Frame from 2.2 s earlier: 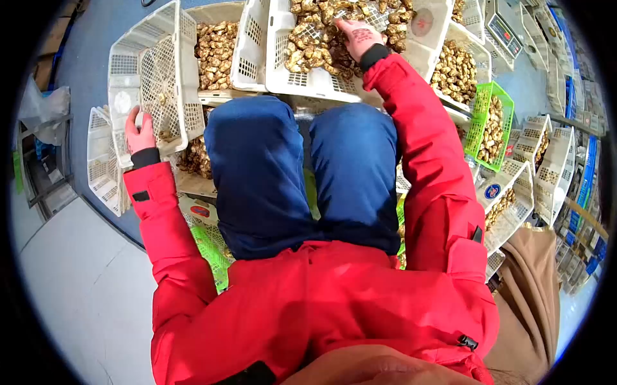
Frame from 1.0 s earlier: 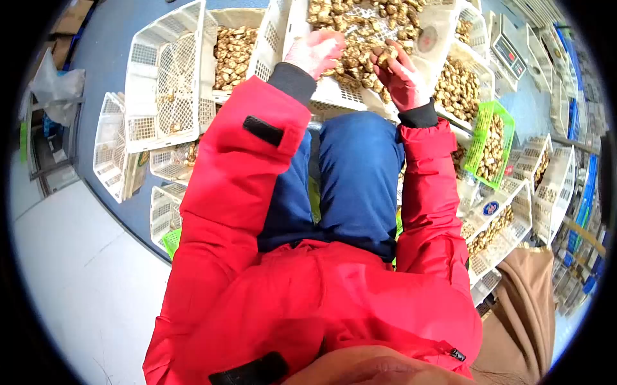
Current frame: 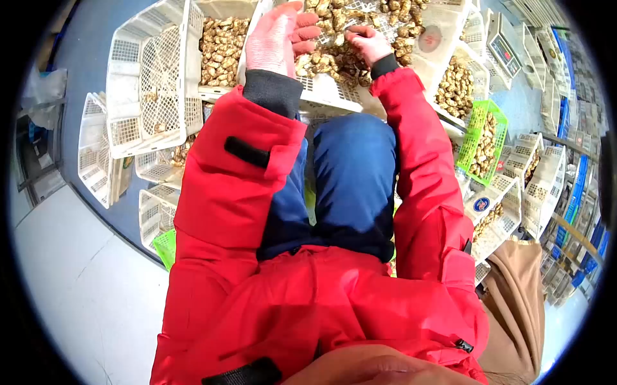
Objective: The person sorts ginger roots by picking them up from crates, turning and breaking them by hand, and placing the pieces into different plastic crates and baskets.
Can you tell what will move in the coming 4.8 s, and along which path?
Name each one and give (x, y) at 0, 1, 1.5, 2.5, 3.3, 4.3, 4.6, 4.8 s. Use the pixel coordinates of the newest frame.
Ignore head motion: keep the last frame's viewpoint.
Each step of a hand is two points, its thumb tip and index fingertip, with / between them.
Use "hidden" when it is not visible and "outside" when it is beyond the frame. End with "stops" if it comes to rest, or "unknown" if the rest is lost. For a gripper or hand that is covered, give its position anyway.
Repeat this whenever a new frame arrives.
knobby ginger piece: (343, 38) (407, 46) hidden hidden hidden hidden hidden hidden
knobby ginger piece: hidden hidden (361, 21) (365, 34) (408, 40) hidden hidden hidden
knobby ginger piece: hidden hidden hidden hidden hidden (339, 16) (354, 31) (361, 27)
left hand: (291, 11)/(297, 7) (324, 27)/(334, 30) (348, 41)/(362, 52) (336, 25)/(346, 25) (292, 8)/(303, 5) (255, 6)/outside (268, 4)/outside (271, 8)/(282, 2)
right hand: (348, 37)/(350, 29) (412, 56)/(412, 35) (355, 25)/(362, 18) (381, 33)/(367, 13) (417, 45)/(414, 31) (332, 22)/(348, 11) (367, 33)/(361, 18) (371, 33)/(364, 14)

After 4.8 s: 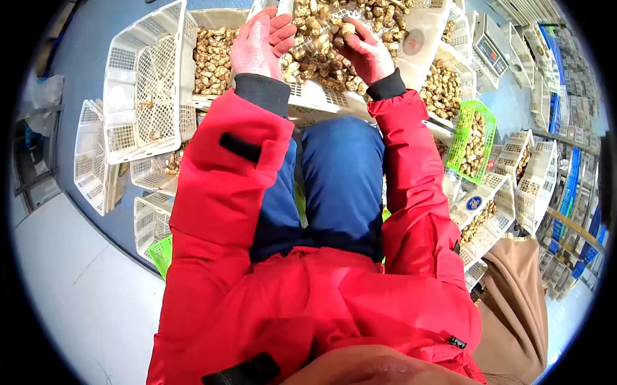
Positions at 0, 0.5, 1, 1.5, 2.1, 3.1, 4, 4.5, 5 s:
large ginger piece with pale tip: hidden hidden (339, 36) (339, 17) (338, 16) (331, 16) (332, 18) (332, 19) (420, 14)
left hand: (260, 18)/(270, 12) (250, 17)/(263, 10) (273, 15)/(282, 13) (327, 31)/(340, 42) (328, 27)/(344, 46) (318, 36)/(326, 35) (322, 38)/(331, 38) (317, 36)/(329, 36) (324, 33)/(337, 43)
right hand: (353, 38)/(347, 20) outside (338, 24)/(338, 19) (354, 33)/(347, 2) (357, 27)/outside (341, 33)/(348, 9) (342, 34)/(345, 11) (351, 28)/(346, 13) (409, 32)/(415, 12)

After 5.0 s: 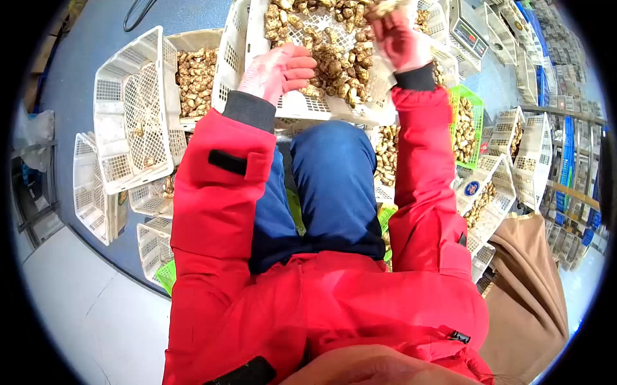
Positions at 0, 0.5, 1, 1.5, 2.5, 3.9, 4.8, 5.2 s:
elongated ginger piece: hidden hidden (326, 46) (333, 61) (364, 69) (317, 46) hidden hidden
small ginger piece: hidden hidden hidden hidden hidden hidden (329, 33) (345, 38)
left hand: (290, 45)/(306, 52) (241, 37)/(261, 33) (278, 44)/(286, 38) (284, 46)/(290, 39) (286, 46)/(296, 43) (295, 49)/(305, 43) (280, 41)/(295, 41) (284, 40)/(298, 40)
right hand: (376, 29)/(378, 8) (326, 34)/(324, 23) (342, 47)/(326, 40) (344, 51)/(328, 46) (382, 64)/(364, 51) (338, 59)/(335, 38) (327, 39)/(334, 29) (359, 38)/(353, 27)

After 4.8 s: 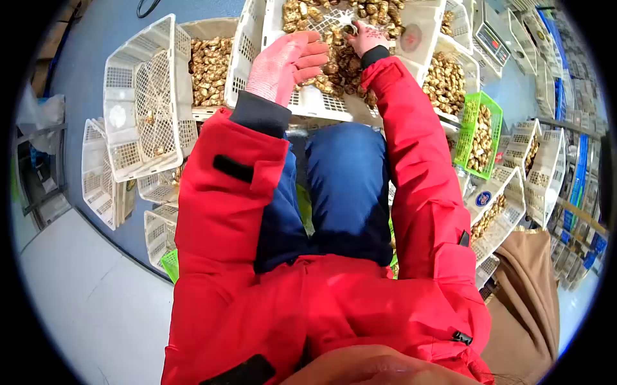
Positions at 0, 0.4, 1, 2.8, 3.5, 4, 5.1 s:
small ginger piece: (351, 29) (368, 35) (460, 108) hidden hidden hidden hidden
small ginger piece: hidden hidden hidden hidden (340, 39) (385, 52) hidden
right hand: (349, 35)/(356, 25) (383, 37)/(377, 24) (460, 118)/(463, 103) (502, 161)/(501, 154) (345, 49)/(346, 32) (399, 57)/(382, 40) (466, 36)/(462, 33)

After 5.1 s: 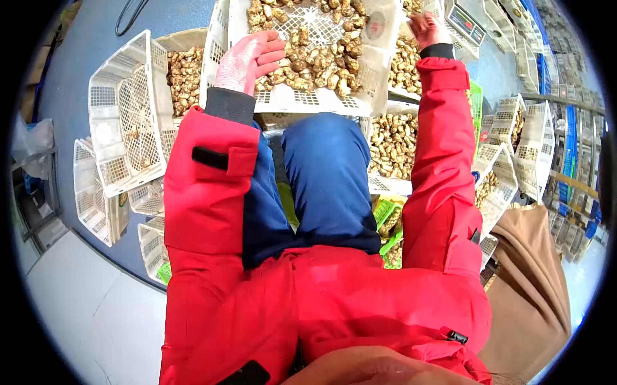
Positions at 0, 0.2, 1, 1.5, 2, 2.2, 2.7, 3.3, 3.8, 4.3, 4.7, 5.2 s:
knobby ginger piece: hidden hidden (311, 31) (402, 76) (381, 83) (378, 90) hidden hidden hidden hidden hidden hidden
small ginger piece: hidden hidden hidden hidden hidden hidden hidden (343, 27) (384, 53) hidden hidden hidden
thick ginger piece: hidden hidden hidden hidden hidden hidden hidden hidden hidden hidden (338, 22) (300, 33)
left hand: (258, 36)/(274, 35) (255, 37)/(272, 35) (248, 32)/(265, 29) (244, 37)/(260, 31) (247, 34)/(263, 30) (247, 35)/(262, 31) (252, 34)/(269, 30) (247, 35)/(263, 33) (252, 37)/(267, 36) (263, 37)/(277, 36) (268, 36)/(278, 32) (279, 36)/(296, 41)
right hand: (430, 16)/(426, 13) (403, 23)/(397, 16) (322, 27)/(315, 18) (410, 76)/(403, 57) (390, 86)/(380, 67) (386, 94)/(377, 75) (352, 36)/(348, 26) (343, 30)/(343, 26) (394, 60)/(386, 40) (366, 27)/(369, 19) (336, 17)/(336, 14) (324, 42)/(320, 13)

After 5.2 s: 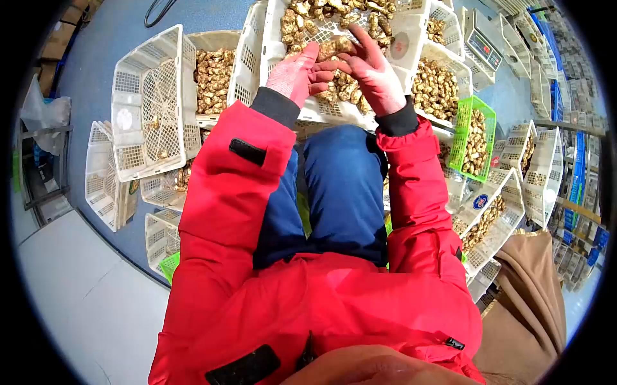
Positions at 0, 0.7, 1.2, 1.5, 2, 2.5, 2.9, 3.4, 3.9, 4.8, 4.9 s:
thick ginger piece: (335, 46) (341, 45) (436, 76) (439, 82) hidden hidden hidden hidden hidden hidden hidden
knobby ginger piece: hidden hidden hidden hidden hidden (351, 38) (378, 44) hidden hidden hidden hidden
left hand: (315, 47)/(329, 53) (327, 50)/(342, 70) (318, 50)/(333, 67) (316, 49)/(330, 63) (319, 48)/(334, 59) (313, 46)/(329, 55) (311, 53)/(323, 55) (319, 51)/(332, 60) (319, 46)/(330, 54) (310, 53)/(323, 50) (310, 52)/(323, 49)
right hand: (357, 57)/(354, 30) (352, 54)/(341, 29) (437, 83)/(440, 63) (442, 91)/(447, 72) (369, 26)/(365, 16) (352, 37)/(355, 25) (377, 55)/(369, 38) (417, 78)/(424, 68) (371, 22)/(372, 18) (427, 131)/(433, 120) (410, 94)/(412, 80)

